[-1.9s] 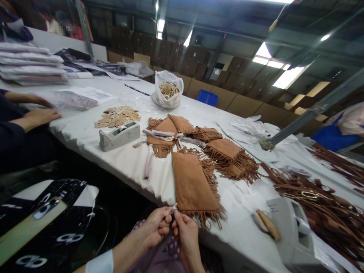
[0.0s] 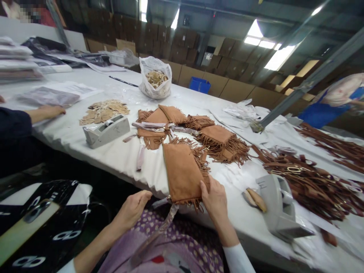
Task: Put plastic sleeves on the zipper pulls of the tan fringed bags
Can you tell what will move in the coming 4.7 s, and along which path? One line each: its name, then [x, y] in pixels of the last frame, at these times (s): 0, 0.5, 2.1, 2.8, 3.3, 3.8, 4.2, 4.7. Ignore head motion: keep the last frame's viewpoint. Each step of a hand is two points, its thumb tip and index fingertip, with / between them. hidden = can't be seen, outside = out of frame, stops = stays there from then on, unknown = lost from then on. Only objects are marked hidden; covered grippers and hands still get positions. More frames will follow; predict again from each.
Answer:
tan fringed bag: [184, 171] [179, 185] [162, 111] stops
tan fringed bag: [217, 136] [217, 136] [217, 136] [219, 135] [230, 130] [197, 164] [201, 168] [199, 168]
left hand: [152, 194]/[156, 199] [170, 189]/[168, 185] [209, 131]/[207, 131] [200, 127]/[203, 130] [217, 112]/[217, 115] [187, 183]/[180, 178] [199, 206]/[198, 202] [197, 212]/[193, 216]
right hand: [203, 181]/[207, 175] [194, 189]/[193, 178] unknown

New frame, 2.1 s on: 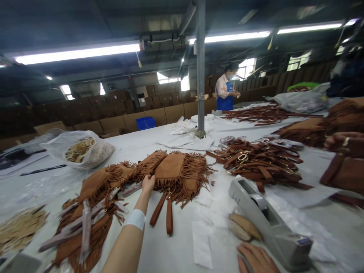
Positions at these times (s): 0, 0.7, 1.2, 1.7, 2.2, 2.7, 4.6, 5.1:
tan fringed bag: [169, 167] [170, 166] [167, 164] [148, 249] [155, 252] [152, 256] [152, 260] [148, 264]
left hand: [155, 172]/[154, 173] [145, 174]/[150, 174] [139, 160]/[140, 162] outside outside outside outside outside

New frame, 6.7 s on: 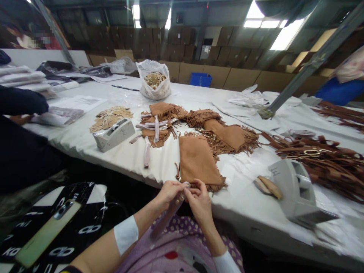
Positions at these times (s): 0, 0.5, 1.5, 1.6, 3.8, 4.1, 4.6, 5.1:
left hand: [190, 184]/[187, 190] [182, 194]/[184, 199] [184, 194]/[180, 194] [185, 196]/[180, 195] [184, 195]/[177, 189] [181, 197]/[176, 191] [181, 201]/[183, 194] [183, 196]/[184, 195]
right hand: [185, 188]/[193, 180] [184, 188]/[191, 180] [184, 195]/[190, 183] [183, 195]/[190, 183] [224, 218]/[221, 218] [184, 197]/[181, 204] [181, 194]/[185, 207] [183, 193]/[184, 204]

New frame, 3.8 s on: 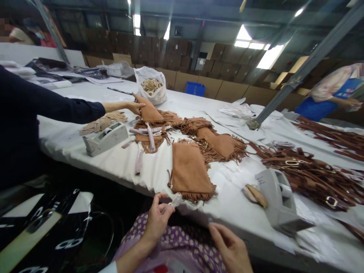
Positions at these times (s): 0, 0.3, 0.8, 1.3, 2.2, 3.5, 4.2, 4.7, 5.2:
left hand: [174, 203]/[167, 197] [171, 206]/[167, 199] [171, 210]/[173, 202] [173, 204]/[174, 203] [171, 203]/[169, 199] [168, 178]/[167, 181] [177, 184]/[178, 188] [187, 196]/[190, 198] [187, 189]/[187, 188]
right hand: [212, 227]/[209, 227] [174, 206]/[171, 213] [171, 202]/[175, 216] [174, 201]/[174, 212] [176, 205]/[176, 196] [185, 191]/[183, 186] [185, 191]/[183, 186] [190, 192]/[186, 191] [227, 186]/[228, 194]

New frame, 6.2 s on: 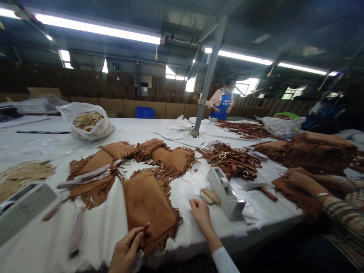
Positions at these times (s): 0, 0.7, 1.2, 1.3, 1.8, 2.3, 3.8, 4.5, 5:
tan fringed bag: [148, 209] [148, 208] [147, 208] [148, 207] [148, 208] [145, 206] [139, 201] stops
small translucent white sleeve: hidden [186, 195] [172, 199] [172, 199] [202, 196] [167, 197] hidden [148, 209] [145, 209]
left hand: [143, 233]/[146, 229] [143, 233]/[145, 230] [142, 231]/[146, 231] [143, 232]/[146, 233] [142, 233]/[146, 232] [143, 231]/[147, 231] [126, 227]/[135, 224] [133, 229]/[137, 230] [133, 227]/[136, 230]
right hand: [192, 199]/[190, 206] [194, 196]/[191, 201] [176, 199]/[176, 211] [181, 195]/[179, 204] [206, 200]/[203, 198] [162, 201]/[167, 203] unknown

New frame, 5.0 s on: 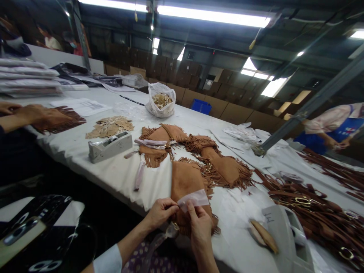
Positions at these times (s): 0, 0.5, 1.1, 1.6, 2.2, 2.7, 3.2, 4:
tan fringed bag: [189, 188] [190, 191] [191, 191] [194, 203] [194, 203] [195, 203] [194, 198] [190, 206]
small translucent white sleeve: [193, 200] [185, 205] [185, 204] [187, 245] [173, 272] [181, 253] [178, 238] [168, 269]
left hand: [179, 207]/[179, 211] [178, 214]/[179, 208] [175, 248]/[177, 252] unknown
right hand: [187, 201]/[185, 201] [174, 208]/[176, 210] [175, 208]/[175, 212] [187, 243]/[181, 243] [187, 265]/[200, 251] [196, 265]/[206, 244] [202, 250]/[205, 235] [182, 260]/[180, 262]

